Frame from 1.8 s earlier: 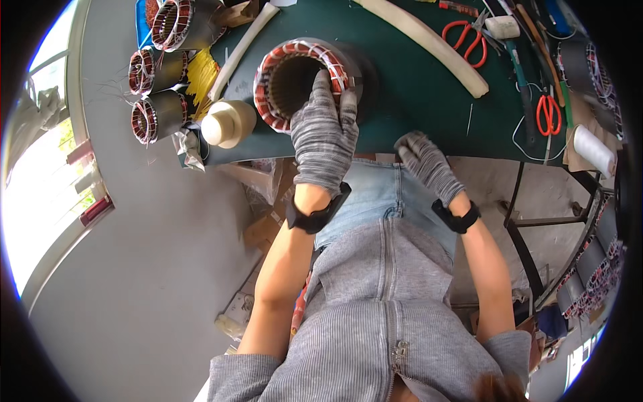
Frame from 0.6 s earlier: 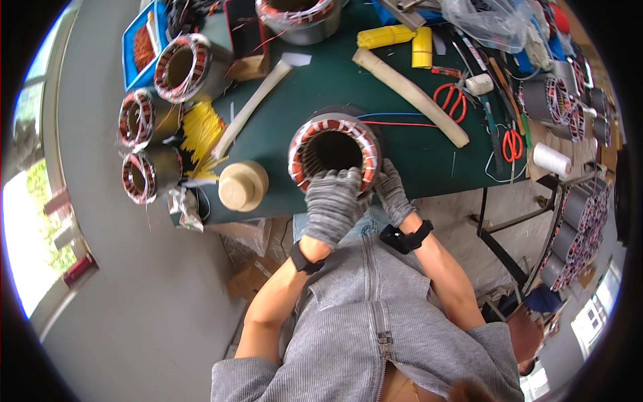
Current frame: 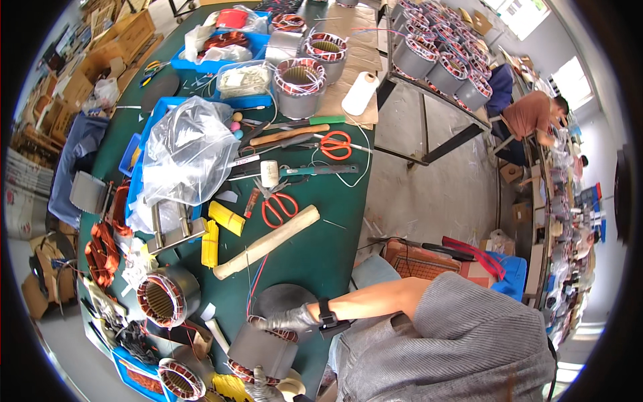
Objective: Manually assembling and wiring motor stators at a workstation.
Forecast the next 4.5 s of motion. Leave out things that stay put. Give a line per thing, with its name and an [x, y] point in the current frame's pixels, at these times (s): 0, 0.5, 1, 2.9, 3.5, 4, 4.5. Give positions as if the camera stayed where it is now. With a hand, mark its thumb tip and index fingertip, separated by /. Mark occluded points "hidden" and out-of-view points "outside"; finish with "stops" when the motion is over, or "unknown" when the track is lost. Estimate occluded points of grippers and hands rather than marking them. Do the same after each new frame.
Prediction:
wound motor stator with red and blue leads: [262, 351] [306, 325] [415, 186] [501, 115] [489, 104] [483, 99] [485, 104]
left hand: [262, 370]/[248, 362] [312, 355]/[284, 345] [408, 205]/[391, 199] [500, 116]/[497, 124] [480, 108]/[473, 110] [477, 100]/[473, 106] [527, 102]/[518, 107]
right hand: [254, 327]/[255, 336] [311, 318]/[294, 294] [430, 175]/[413, 174] [509, 115]/[503, 114] [496, 102]/[495, 103] [487, 94]/[479, 94] [494, 105]/[489, 101]

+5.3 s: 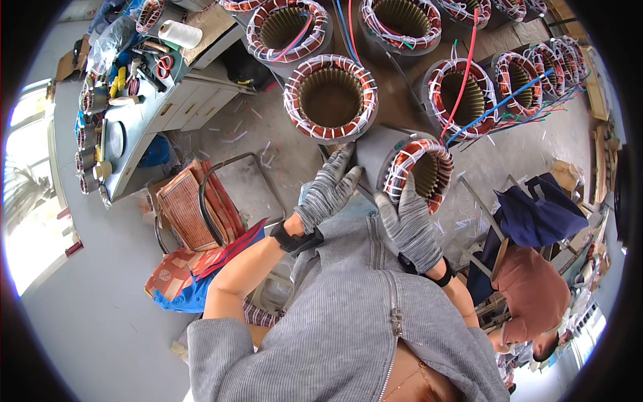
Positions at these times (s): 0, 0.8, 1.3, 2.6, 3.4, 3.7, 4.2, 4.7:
wound motor stator with red and blue leads: [404, 168] [384, 183] [384, 181] [387, 162] [395, 162] stops
wound motor stator with green-tipped leads: [459, 97] [459, 97] [459, 97] [459, 97] [459, 97] [450, 102] [449, 98] [482, 100]
left hand: [352, 172]/[346, 145] [360, 195]/[340, 151] [341, 174]/[346, 163] [348, 145]/[371, 145] [412, 73]/[406, 65] [424, 89]/[408, 68] [423, 93]/[396, 74] [487, 56]/[479, 51]
right hand: [377, 201]/[409, 166] [444, 209]/[436, 192] [427, 170]/[412, 162] [420, 148]/[416, 140] [436, 151]/[430, 147] [448, 136]/[438, 132] [456, 133]/[450, 126] [529, 121]/[530, 116]

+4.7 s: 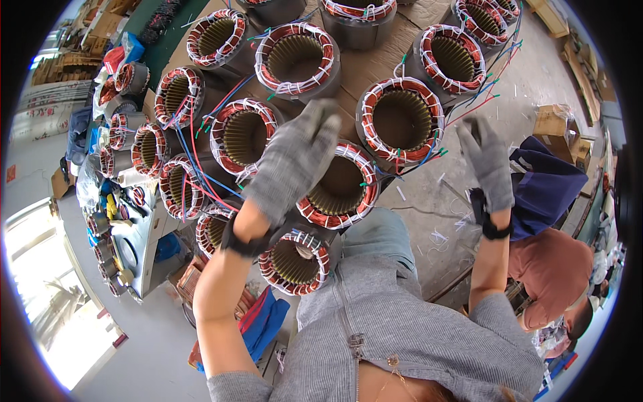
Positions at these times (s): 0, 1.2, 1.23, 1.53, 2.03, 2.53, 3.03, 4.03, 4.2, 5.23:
wound motor stator with red and blue leads: [296, 260] [296, 260] [296, 260] [296, 260] [344, 229] [348, 220] [340, 215] [298, 247] stops
wound motor stator with green-tipped leads: [339, 187] [341, 183] [341, 182] [336, 167] [334, 163] [334, 163] [334, 163] [331, 163] [333, 165] [329, 182]
left hand: [331, 130]/[326, 123] [328, 231]/[340, 222] [330, 229]/[341, 220] [301, 206]/[315, 193] [297, 253]/[300, 245] [309, 240]/[303, 229] [297, 249]/[295, 234] [295, 173]/[301, 178] [276, 176]/[289, 174] [290, 162]/[310, 159]
right hand: [451, 137]/[454, 126] [341, 151]/[324, 129] [342, 150]/[323, 129] [347, 129]/[340, 99] [341, 249]/[351, 224] [343, 237]/[351, 225] [365, 225]/[363, 210] [370, 161]/[358, 157] [368, 159]/[354, 154] [377, 170]/[359, 164]

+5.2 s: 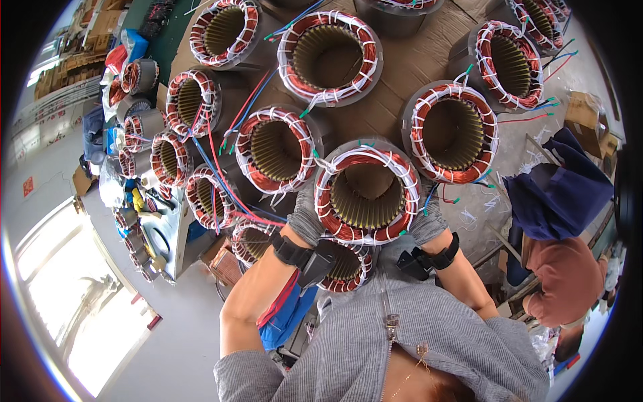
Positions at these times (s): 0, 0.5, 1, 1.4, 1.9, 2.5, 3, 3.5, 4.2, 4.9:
wound motor stator with green-tipped leads: [367, 192] [369, 209] [351, 255] [311, 316] [275, 343] [206, 277] [168, 254] [163, 249] [152, 246] [152, 246]
thin metal lacing needle: hidden hidden hidden hidden hidden hidden [149, 243] hidden hidden [176, 215]
left hand: [326, 172]/[347, 166] [332, 210]/[329, 181] [253, 245]/[268, 226] [275, 305]/[282, 291] [280, 343]/[277, 334] [201, 281]/[201, 268] [169, 260]/[168, 250] [158, 258]/[159, 250] [174, 255]/[176, 253] [184, 214]/[182, 212]
right hand: [414, 172]/[396, 163] [406, 191]/[399, 170] [445, 254]/[420, 225] [338, 343]/[328, 318] [268, 337]/[259, 325] [204, 260]/[194, 247] [170, 237]/[159, 230] [162, 234]/[165, 231] [166, 232]/[168, 229] [194, 205]/[198, 203]

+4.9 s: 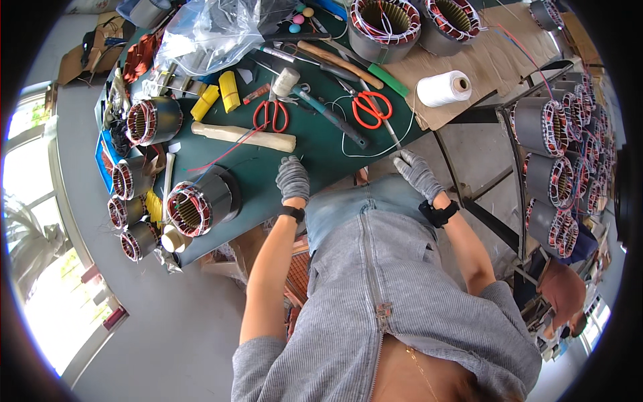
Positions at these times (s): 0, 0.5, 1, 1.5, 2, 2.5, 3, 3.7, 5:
large orange-handled scissors: [369, 106] [369, 106] [369, 106] [369, 106] [369, 106] [369, 106] [369, 106] [369, 106] [364, 170]
white binding string: [348, 153] [348, 153] [341, 137] [337, 139] [296, 185] [364, 355] [429, 203] [364, 177] [330, 146]
white-headed mallet with teal handle: [316, 106] [311, 84] [304, 80] stops
left hand: [300, 166]/[291, 161] [307, 160]/[300, 147] [305, 149]/[312, 149] [338, 155]/[342, 157] [155, 293]/[151, 281] [161, 335]/[154, 336] [174, 328]/[170, 326] [361, 181]/[366, 185] [326, 149]/[328, 151]
right hand: [392, 160]/[391, 159] [366, 107]/[368, 94] [342, 93]/[346, 89] [348, 143]/[343, 140] [495, 58]/[500, 36] unknown

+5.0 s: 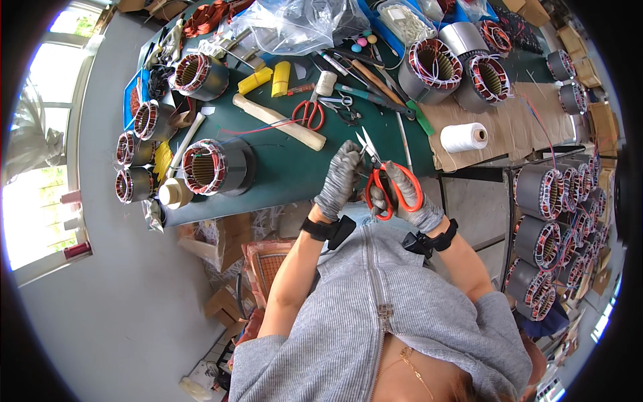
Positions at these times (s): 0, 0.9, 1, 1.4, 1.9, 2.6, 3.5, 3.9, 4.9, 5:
large orange-handled scissors: [387, 179] [400, 133] stops
white binding string: [362, 152] [341, 187] [341, 200] [346, 197] [342, 205] [334, 201] [234, 217] [285, 243] [280, 189] [280, 188]
thin metal lacing needle: hidden [324, 182] [326, 194] [338, 201] [337, 206] [329, 204] hidden hidden [293, 190] [292, 192]
left hand: [358, 153]/[359, 156] [316, 180]/[321, 174] [317, 195]/[322, 192] [336, 206]/[341, 200] [336, 212]/[338, 206] [327, 210]/[331, 209] [131, 293]/[131, 285] [153, 314]/[154, 312] [279, 195]/[289, 190] [286, 196]/[294, 192]
right hand: [390, 164]/[374, 185] [356, 165]/[344, 162] [354, 178]/[341, 177] [352, 199]/[341, 190] [348, 208]/[340, 197] [342, 199]/[328, 193] [464, 56]/[460, 54] [504, 70]/[500, 66] [308, 196]/[302, 186] [310, 197]/[306, 194]

